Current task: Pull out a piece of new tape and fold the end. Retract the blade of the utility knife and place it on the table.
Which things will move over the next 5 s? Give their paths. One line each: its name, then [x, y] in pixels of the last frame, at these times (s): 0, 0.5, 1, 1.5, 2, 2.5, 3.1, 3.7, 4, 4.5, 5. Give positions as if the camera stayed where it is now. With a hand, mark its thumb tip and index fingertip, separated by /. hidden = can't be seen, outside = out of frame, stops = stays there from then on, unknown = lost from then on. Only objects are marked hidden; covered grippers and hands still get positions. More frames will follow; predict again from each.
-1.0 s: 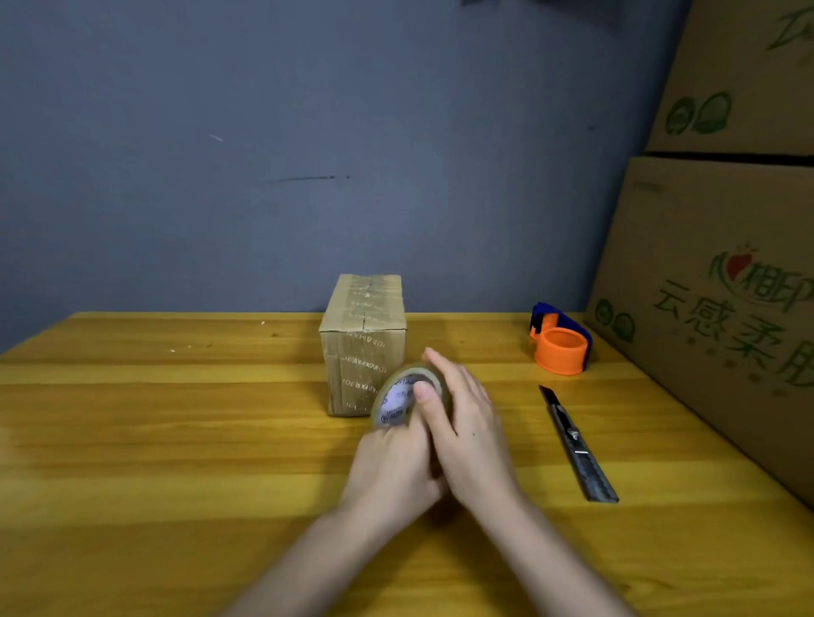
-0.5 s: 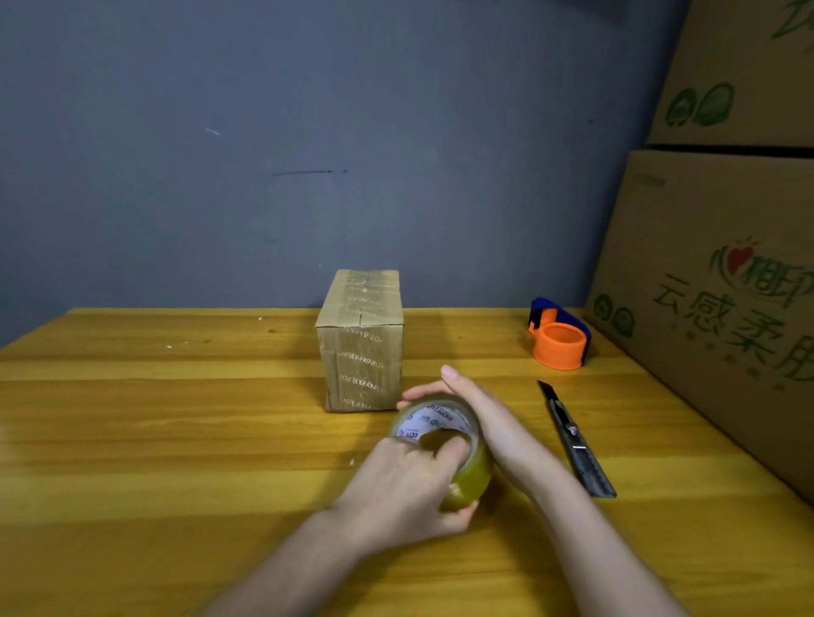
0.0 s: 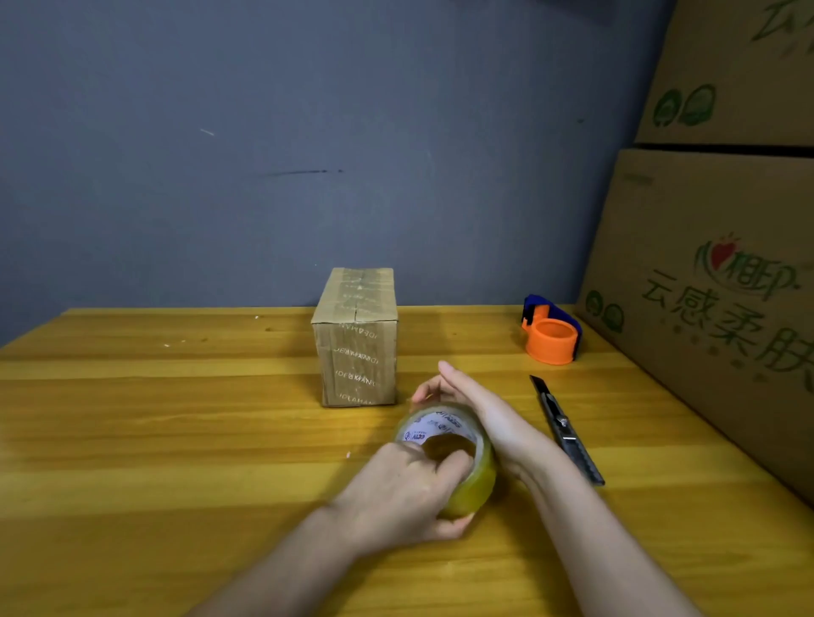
roll of yellowish clear tape: [446, 459] [476, 354] [493, 330] [494, 340] stops
black and silver utility knife: [568, 434] [568, 434] [568, 434] [568, 434] [569, 435] [566, 443] [467, 363] [456, 368] [457, 370] [445, 379] [455, 371]
left hand: [467, 515]/[451, 472] [503, 379]/[498, 340] [491, 348]/[498, 325] [502, 365]/[503, 336] [552, 422]/[527, 387] [576, 419]/[552, 405] [467, 384]/[473, 403] [453, 382]/[468, 392] [461, 382]/[472, 390] [452, 404]/[472, 393] [463, 391]/[480, 389]
right hand: [436, 364]/[414, 404] [498, 334]/[497, 323] [514, 327]/[524, 320] [514, 340]/[530, 329] [541, 391]/[571, 374] [539, 422]/[566, 442] [450, 367]/[463, 360] [447, 354]/[435, 371] [451, 358]/[439, 375] [427, 379]/[428, 347] [445, 372]/[443, 350]

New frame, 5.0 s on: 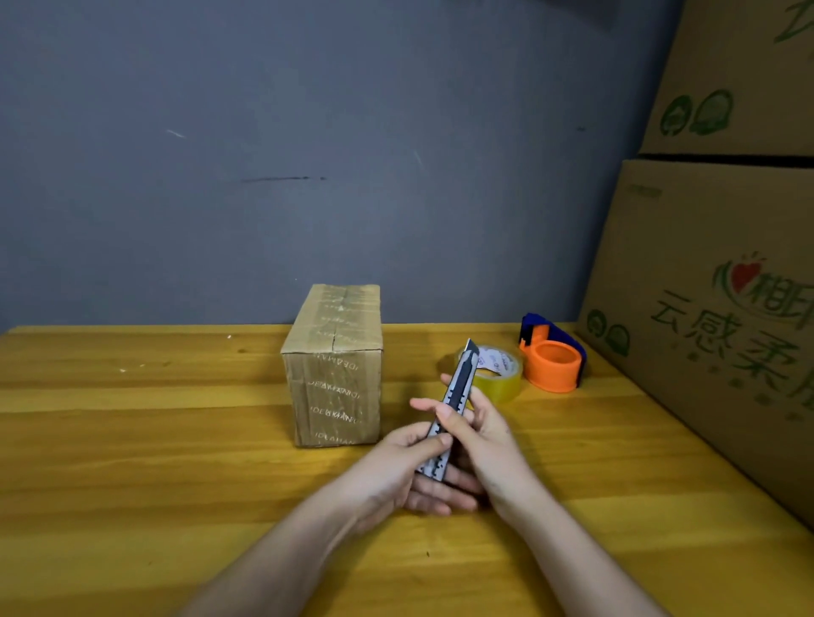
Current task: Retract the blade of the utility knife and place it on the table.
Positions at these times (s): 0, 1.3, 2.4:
black and silver utility knife: [449, 411] [460, 404] [440, 388]
left hand: [458, 433]/[478, 430] [450, 436]/[473, 433] [449, 422]/[441, 402]

